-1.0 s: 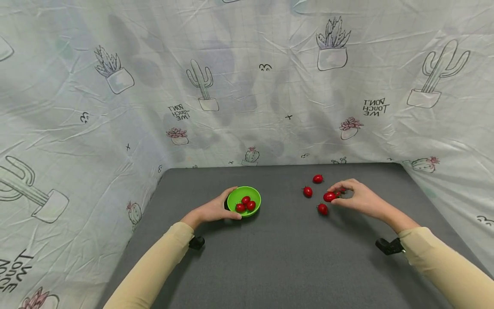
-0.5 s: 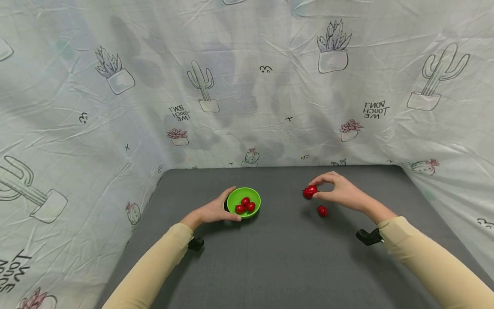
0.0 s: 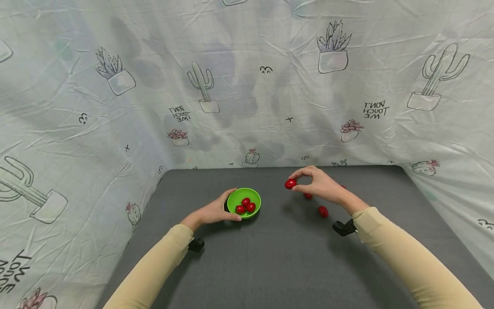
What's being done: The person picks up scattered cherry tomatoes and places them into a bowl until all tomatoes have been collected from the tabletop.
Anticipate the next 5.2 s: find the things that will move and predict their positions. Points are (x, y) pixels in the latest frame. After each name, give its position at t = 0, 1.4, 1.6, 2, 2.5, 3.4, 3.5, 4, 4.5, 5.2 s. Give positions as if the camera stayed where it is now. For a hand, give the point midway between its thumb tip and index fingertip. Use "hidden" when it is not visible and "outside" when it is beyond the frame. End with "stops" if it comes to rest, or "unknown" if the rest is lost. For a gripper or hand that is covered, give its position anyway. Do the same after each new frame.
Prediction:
red cherry tomato: (291, 184) (257, 182) (255, 184) (250, 191) (247, 196) (245, 203) stops
right hand: (290, 185) (255, 184) (252, 186) (247, 192) (243, 197) (249, 192) (251, 190) (270, 180) (300, 184) (323, 198)

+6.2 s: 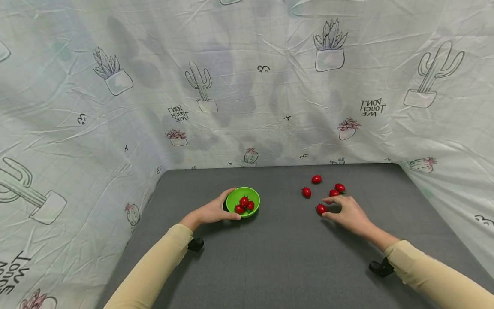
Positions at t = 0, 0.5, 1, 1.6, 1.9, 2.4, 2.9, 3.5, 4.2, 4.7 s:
red cherry tomato: (321, 209) (321, 209) (321, 210) (320, 211) (318, 207) (309, 194) (293, 185) (275, 179) (257, 181) (251, 185)
right hand: (322, 209) (320, 210) (320, 212) (319, 213) (317, 208) (307, 195) (291, 186) (272, 179) (255, 181) (248, 184)

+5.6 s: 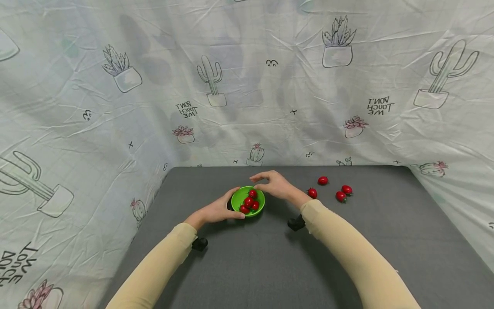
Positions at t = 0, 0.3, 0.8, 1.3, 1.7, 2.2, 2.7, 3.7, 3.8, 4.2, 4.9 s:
right hand: (250, 184) (253, 182) (265, 176) (294, 171) (319, 168) (338, 169) (348, 174) (342, 186) unknown

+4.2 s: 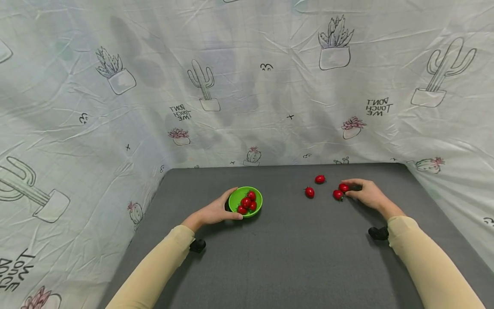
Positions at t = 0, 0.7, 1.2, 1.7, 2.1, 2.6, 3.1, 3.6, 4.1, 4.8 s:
red cherry tomato: (344, 187) (346, 184) (345, 175) (331, 172) (312, 174) (290, 180) (274, 183) (261, 190) (255, 195) (248, 210)
right hand: (343, 188) (345, 185) (345, 176) (330, 173) (311, 175) (289, 181) (273, 183) (260, 191) (253, 195) (254, 197)

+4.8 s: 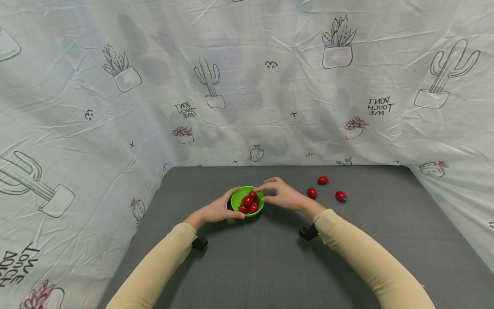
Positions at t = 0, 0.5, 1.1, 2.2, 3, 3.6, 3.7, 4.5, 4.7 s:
right hand: (256, 196) (261, 193) (281, 183) (324, 182) (339, 190) (341, 193) stops

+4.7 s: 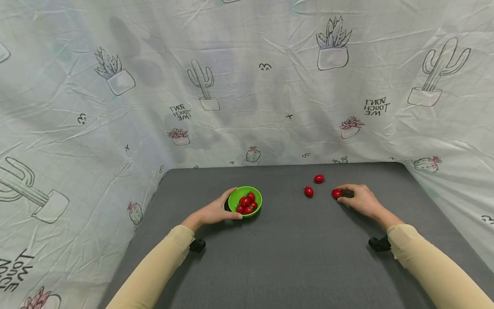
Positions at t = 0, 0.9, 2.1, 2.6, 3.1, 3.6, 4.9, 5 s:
red cherry tomato: (337, 193) (334, 186) (291, 181) (277, 182) (267, 185) (258, 189) (254, 199) (254, 199)
right hand: (336, 195) (334, 188) (290, 181) (276, 183) (266, 186) (256, 190) stops

